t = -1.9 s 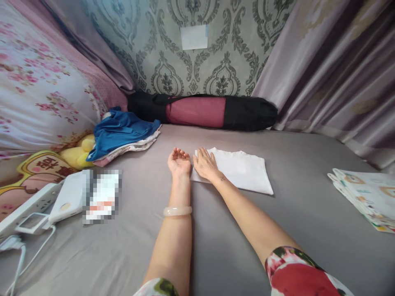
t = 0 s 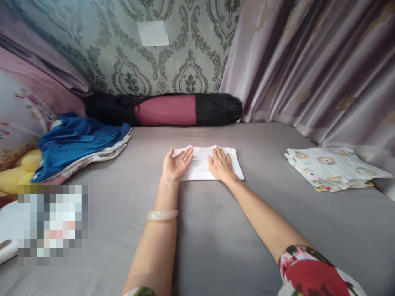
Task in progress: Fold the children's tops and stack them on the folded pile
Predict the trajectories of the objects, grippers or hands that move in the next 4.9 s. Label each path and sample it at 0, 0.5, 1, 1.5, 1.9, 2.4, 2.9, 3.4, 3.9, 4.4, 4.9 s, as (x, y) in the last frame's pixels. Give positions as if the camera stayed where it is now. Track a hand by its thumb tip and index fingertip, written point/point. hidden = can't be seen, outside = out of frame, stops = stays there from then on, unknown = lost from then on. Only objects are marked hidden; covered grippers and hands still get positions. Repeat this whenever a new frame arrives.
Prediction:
left hand: (174, 149)/(184, 148) (174, 150)/(185, 149) (175, 149)/(185, 149) (175, 150)/(185, 149) (175, 150)/(184, 149) (176, 149)/(185, 148) (175, 148)/(182, 146) (194, 156)/(192, 152) (197, 157)/(196, 153) (185, 153)/(187, 154) (183, 154)/(183, 149)
right hand: (210, 157)/(214, 149) (206, 163)/(210, 152) (207, 164)/(210, 154) (217, 161)/(221, 153) (224, 158)/(229, 151) (221, 156)/(226, 150) (216, 155)/(220, 148) (214, 155)/(216, 148) (219, 153)/(223, 149) (225, 151)/(223, 150) (223, 152)/(222, 149)

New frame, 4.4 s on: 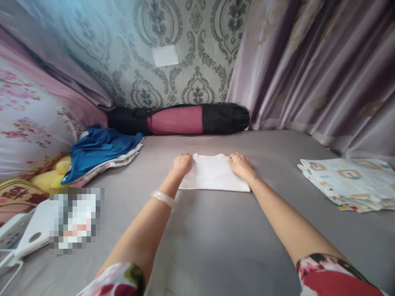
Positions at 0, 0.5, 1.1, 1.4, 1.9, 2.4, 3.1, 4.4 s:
white folded children's top: (212, 172) (210, 172) (212, 168) (215, 151) (215, 175) (214, 182) stops
left hand: (190, 161)/(193, 162) (189, 162)/(189, 157) (185, 156)/(186, 154) (185, 142)/(186, 142) (178, 175)/(189, 174) (176, 192)/(189, 189) (210, 176)/(213, 169) (192, 173)/(190, 165)
right hand: (230, 160)/(229, 159) (229, 161)/(229, 157) (237, 157)/(235, 155) (247, 145)/(241, 141) (255, 180)/(243, 179) (257, 200)/(240, 196) (216, 176)/(212, 167) (237, 171)/(240, 163)

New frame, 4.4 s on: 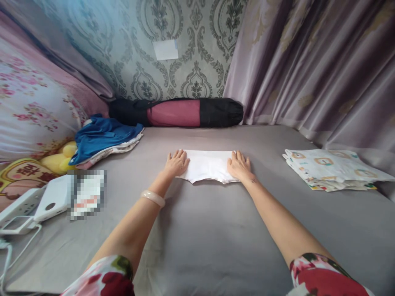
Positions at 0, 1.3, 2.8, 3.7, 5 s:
left hand: (189, 159)/(187, 153) (206, 159)/(206, 152) (198, 157)/(194, 154) (193, 156)/(190, 153) (154, 158)/(153, 156)
right hand: (229, 158)/(232, 152) (209, 160)/(208, 152) (217, 159)/(218, 153) (223, 157)/(227, 153) (199, 160)/(202, 154)

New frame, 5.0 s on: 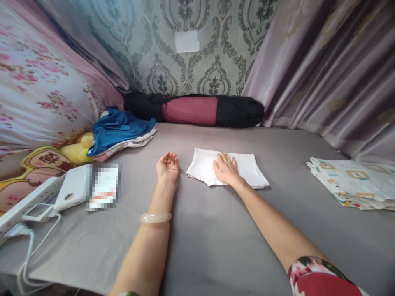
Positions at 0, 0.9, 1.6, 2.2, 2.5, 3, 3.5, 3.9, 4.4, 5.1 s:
left hand: (170, 156)/(169, 154) (172, 155)/(172, 153) (172, 155)/(172, 153) (172, 155)/(172, 153) (172, 155)/(173, 153) (177, 154)/(179, 152) (193, 153)/(197, 154) (197, 158)/(201, 159) stops
right hand: (215, 161)/(218, 155) (201, 158)/(205, 152) (197, 158)/(200, 151) (192, 157)/(195, 149) (189, 161)/(193, 153) (198, 161)/(199, 153) (212, 165)/(215, 156) (218, 164)/(219, 155) (223, 167)/(224, 158) (232, 167)/(232, 159)

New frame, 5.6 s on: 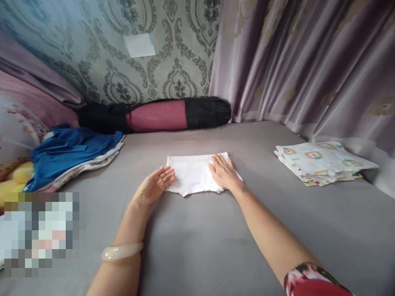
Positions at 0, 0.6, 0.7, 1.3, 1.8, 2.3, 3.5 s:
left hand: (165, 169)/(169, 166) (164, 170)/(169, 167) (164, 170)/(169, 166) (163, 169)/(169, 167) (164, 169)/(169, 168) (186, 175)/(185, 171) (168, 170)/(166, 172)
right hand: (210, 164)/(212, 157) (215, 160)/(218, 154) (216, 160)/(219, 154) (218, 163)/(223, 155) (219, 164)/(223, 156) (207, 169)/(209, 160) (236, 161)/(234, 164)

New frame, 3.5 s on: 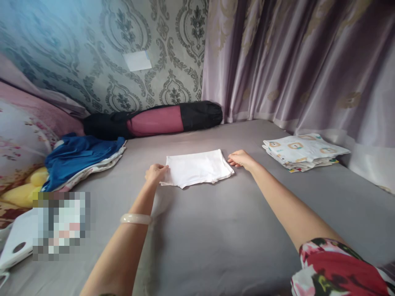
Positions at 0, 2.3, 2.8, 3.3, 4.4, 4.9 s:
white folded children's top: (196, 169) (316, 136) (307, 142) (297, 148) (307, 147) (307, 147)
left hand: (168, 168)/(166, 171) (288, 135)/(280, 140) (285, 142)/(277, 147) (269, 151)/(265, 155) (206, 167)/(203, 162) (206, 165)/(203, 161)

